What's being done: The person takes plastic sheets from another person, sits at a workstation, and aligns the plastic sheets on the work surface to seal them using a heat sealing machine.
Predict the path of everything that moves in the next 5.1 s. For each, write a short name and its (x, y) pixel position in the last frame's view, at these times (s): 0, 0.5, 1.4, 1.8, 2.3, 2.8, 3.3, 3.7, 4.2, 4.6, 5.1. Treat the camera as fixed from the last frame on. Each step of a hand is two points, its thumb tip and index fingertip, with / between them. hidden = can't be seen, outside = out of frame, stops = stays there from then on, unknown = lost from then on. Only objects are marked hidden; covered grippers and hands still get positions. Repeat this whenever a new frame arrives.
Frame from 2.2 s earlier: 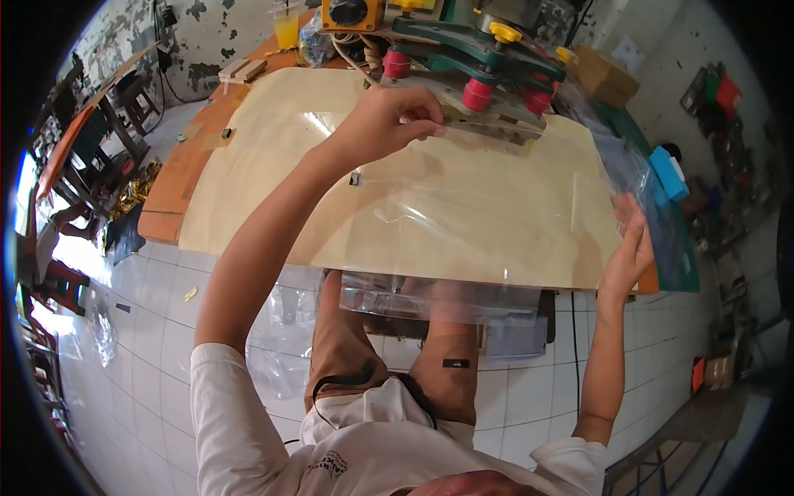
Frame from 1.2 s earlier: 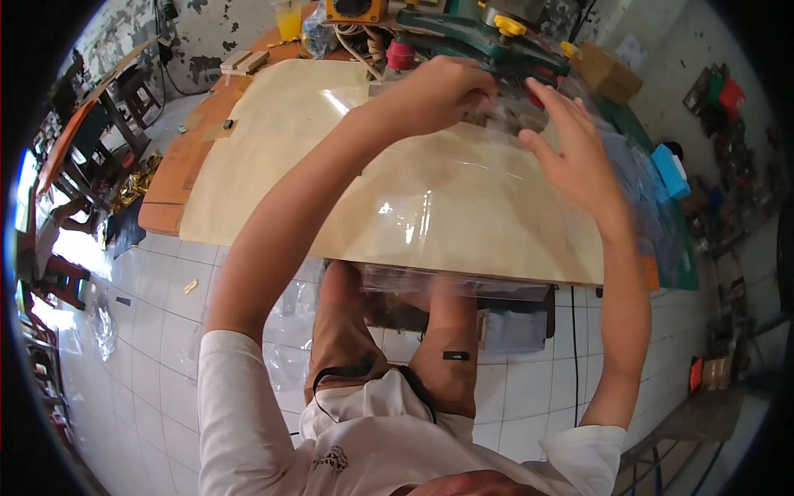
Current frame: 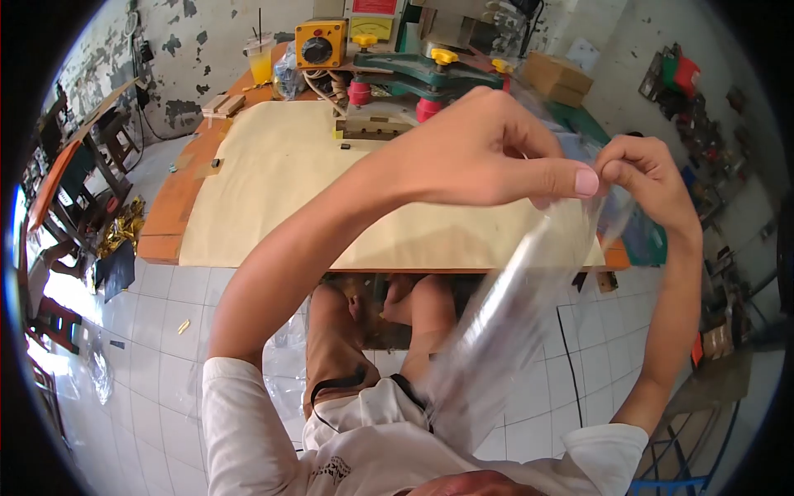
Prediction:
clear plastic sheet: (509, 304) (520, 222) (413, 213) (395, 219) (389, 220) (391, 208) (392, 208) (374, 205) stops
left hand: (567, 206)/(548, 201) (447, 148)/(447, 138) (289, 141)/(292, 141) (255, 167)/(266, 164) (267, 153)/(272, 141) (334, 185)/(331, 164) (332, 179)/(330, 159) (319, 180)/(324, 161) (317, 176)/(322, 156) (330, 173)/(335, 156) (341, 171)/(346, 154)
right hand: (599, 179)/(597, 184) (635, 135)/(630, 135) (562, 163)/(559, 163) (526, 172)/(526, 174) (515, 175)/(515, 172) (460, 189)/(470, 168) (464, 188)/(473, 165) unknown

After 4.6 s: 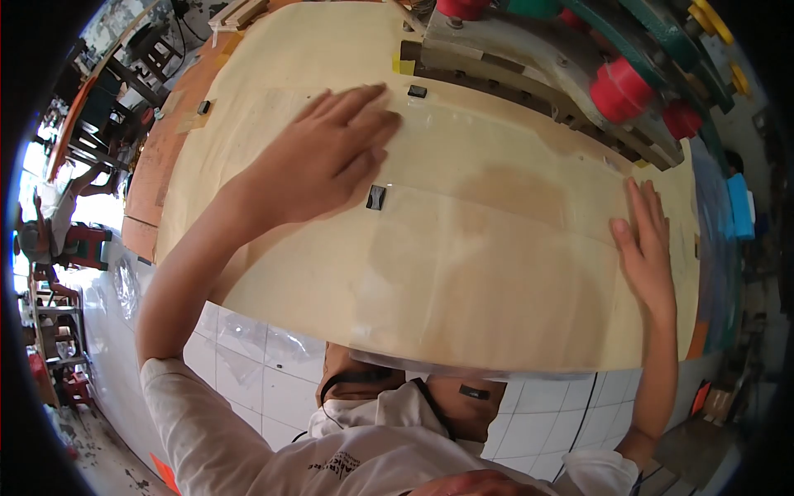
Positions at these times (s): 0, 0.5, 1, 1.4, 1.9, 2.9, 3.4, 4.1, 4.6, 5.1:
clear plastic sheet: (449, 229) (449, 224) (448, 218) (453, 217) (451, 214) (512, 223) (508, 228) (500, 229) (490, 225) (492, 224)
left hand: (375, 155)/(392, 114) (398, 154)/(414, 113) (410, 165)/(424, 118) (417, 166)/(423, 115) (419, 169)/(418, 117) (430, 168)/(425, 119) (433, 168)/(428, 120) (449, 223)/(438, 141) unknown

